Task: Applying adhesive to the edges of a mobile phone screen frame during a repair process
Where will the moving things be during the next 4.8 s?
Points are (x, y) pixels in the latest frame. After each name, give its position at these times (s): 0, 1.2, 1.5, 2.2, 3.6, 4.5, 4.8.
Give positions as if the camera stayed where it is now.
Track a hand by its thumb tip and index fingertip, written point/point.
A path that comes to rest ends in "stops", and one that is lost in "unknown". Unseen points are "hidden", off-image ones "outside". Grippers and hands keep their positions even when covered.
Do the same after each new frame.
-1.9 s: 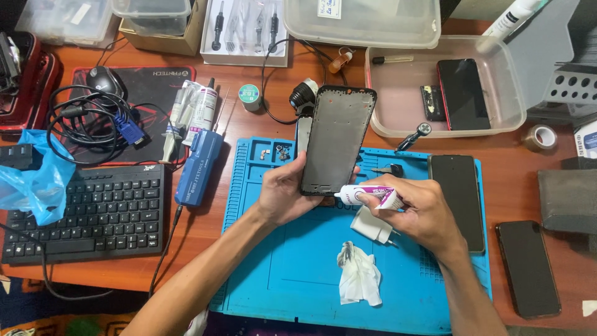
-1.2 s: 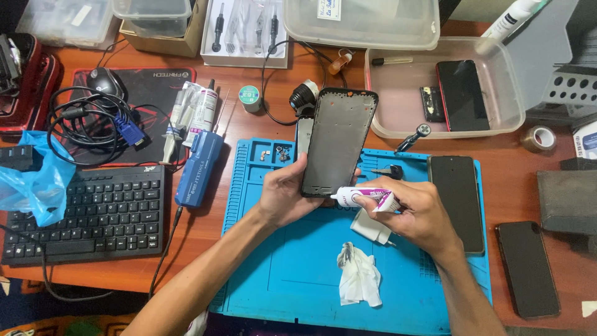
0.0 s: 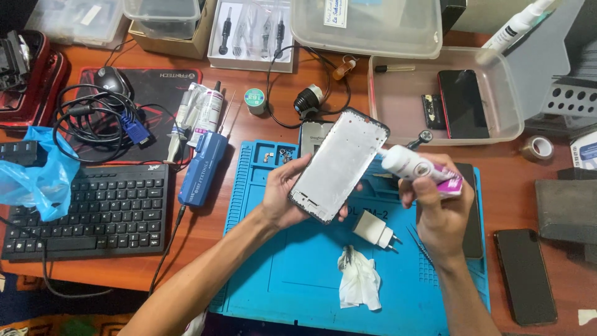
black phone frame with silver plate: (340, 165) (353, 182) stops
white and purple glue tube: (420, 170) (343, 219) (344, 218) (345, 217) (346, 214) stops
left hand: (310, 154)/(350, 161) (326, 167)/(350, 186) (327, 166)/(349, 188) (327, 168)/(351, 187) (327, 170)/(351, 187) stops
right hand: (419, 175)/(410, 159) (338, 226)/(336, 209) (339, 224)/(335, 207) (340, 222)/(336, 205) (342, 218)/(340, 202) stops

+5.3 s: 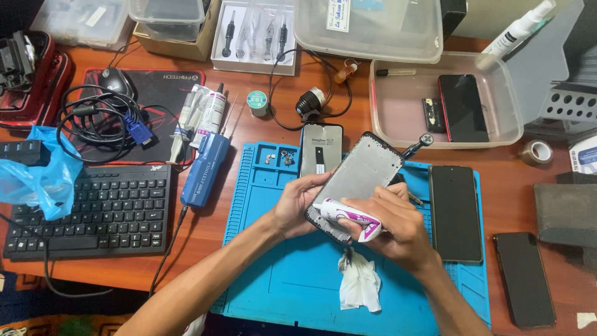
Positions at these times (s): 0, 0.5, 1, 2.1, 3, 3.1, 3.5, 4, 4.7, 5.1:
white and purple glue tube: (350, 216) (351, 213) (354, 212) (358, 209) (361, 205) (361, 205) (361, 205) (375, 192) (396, 173) (394, 173)
right hand: (345, 220)/(343, 204) (347, 217)/(345, 200) (348, 216)/(346, 198) (350, 214)/(349, 195) (353, 210)/(355, 191) (353, 209)/(354, 190) (353, 211)/(356, 193) (367, 196)/(370, 182) (393, 174)/(396, 168) (389, 175)/(393, 170)

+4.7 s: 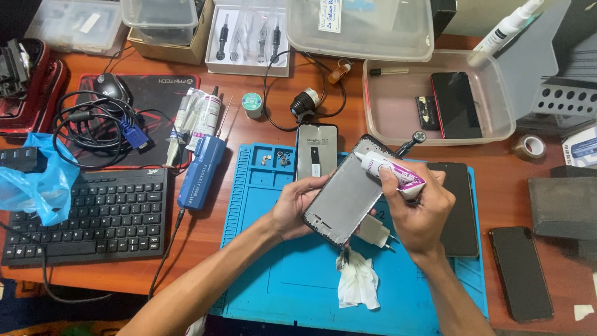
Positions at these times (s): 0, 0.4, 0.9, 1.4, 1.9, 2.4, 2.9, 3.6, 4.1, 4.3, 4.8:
white and purple glue tube: (390, 172) (388, 172) (387, 174) (385, 177) (384, 178) (383, 178) (382, 179) (381, 182) stops
right hand: (386, 172)/(390, 167) (383, 174)/(387, 168) (380, 176)/(385, 170) (379, 177)/(384, 172) (377, 179)/(382, 175) (377, 181)/(382, 177) (376, 182)/(381, 175) (374, 186)/(380, 175) stops

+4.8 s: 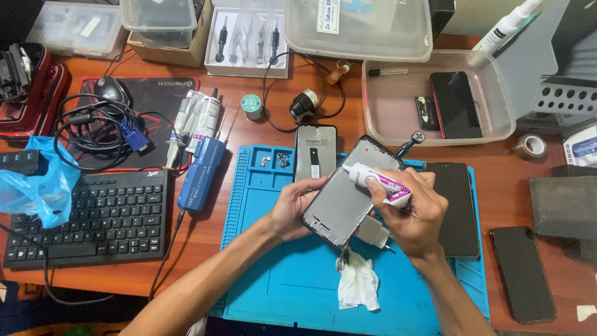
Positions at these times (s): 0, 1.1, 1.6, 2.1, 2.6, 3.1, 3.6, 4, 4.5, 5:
white and purple glue tube: (378, 183) (374, 186) (372, 187) (371, 189) (369, 191) (369, 191) (357, 204) (354, 205) (355, 203) (357, 202)
right hand: (372, 186)/(377, 176) (367, 188)/(372, 179) (364, 187)/(368, 178) (362, 190)/(366, 179) (361, 194)/(364, 183) (361, 194)/(365, 181) (351, 207)/(352, 194) stops

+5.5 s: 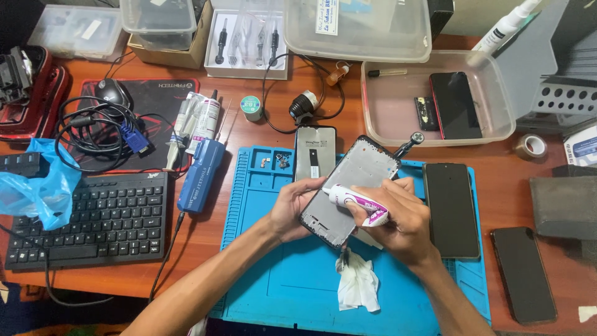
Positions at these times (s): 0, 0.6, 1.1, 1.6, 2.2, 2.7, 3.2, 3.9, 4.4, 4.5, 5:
white and purple glue tube: (357, 203) (358, 202) (359, 200) (362, 199) (361, 200) (363, 199) (367, 196) (370, 194) (366, 198) (364, 201) (446, 156)
left hand: (320, 182)/(346, 191) (320, 182)/(347, 192) (320, 182)/(346, 192) (322, 182)/(347, 191) (322, 179)/(345, 192) (322, 180)/(343, 194) (325, 179)/(350, 192) (325, 180)/(349, 192) (323, 180)/(348, 194) (323, 183)/(346, 194) (328, 177)/(367, 202)
right hand: (349, 205)/(349, 191) (351, 206)/(350, 191) (351, 206)/(352, 191) (355, 203)/(356, 188) (352, 205)/(355, 188) (355, 203)/(358, 188) (361, 199)/(362, 187) (361, 198)/(364, 185) (359, 203)/(363, 190) (356, 204)/(359, 190) (450, 157)/(437, 155)

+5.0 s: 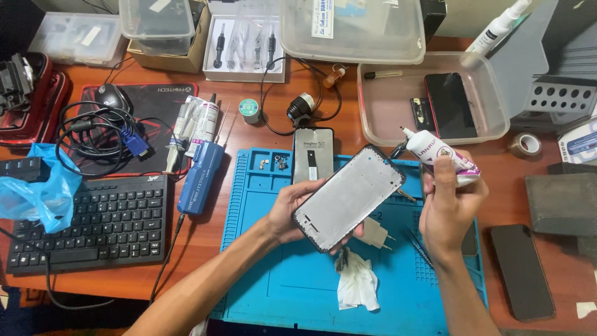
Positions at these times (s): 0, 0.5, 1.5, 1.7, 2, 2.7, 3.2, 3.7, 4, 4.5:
white and purple glue tube: (440, 155) (459, 160) (374, 184) (357, 185) (357, 185) (350, 190) (350, 191) stops
left hand: (325, 176)/(364, 200) (320, 182)/(357, 198) (289, 154)/(350, 169) (302, 158)/(354, 169) (307, 162)/(358, 171) (309, 167)/(357, 176) (311, 167)/(356, 185) (311, 166)/(355, 188) (312, 167)/(352, 192) (312, 166)/(351, 194)
right hand: (444, 155)/(432, 154) (464, 160)/(456, 161) (363, 186)/(370, 175) (347, 189)/(355, 178) (347, 189)/(352, 179) (343, 191)/(350, 184) (342, 193)/(349, 185) (341, 193)/(348, 185) stops

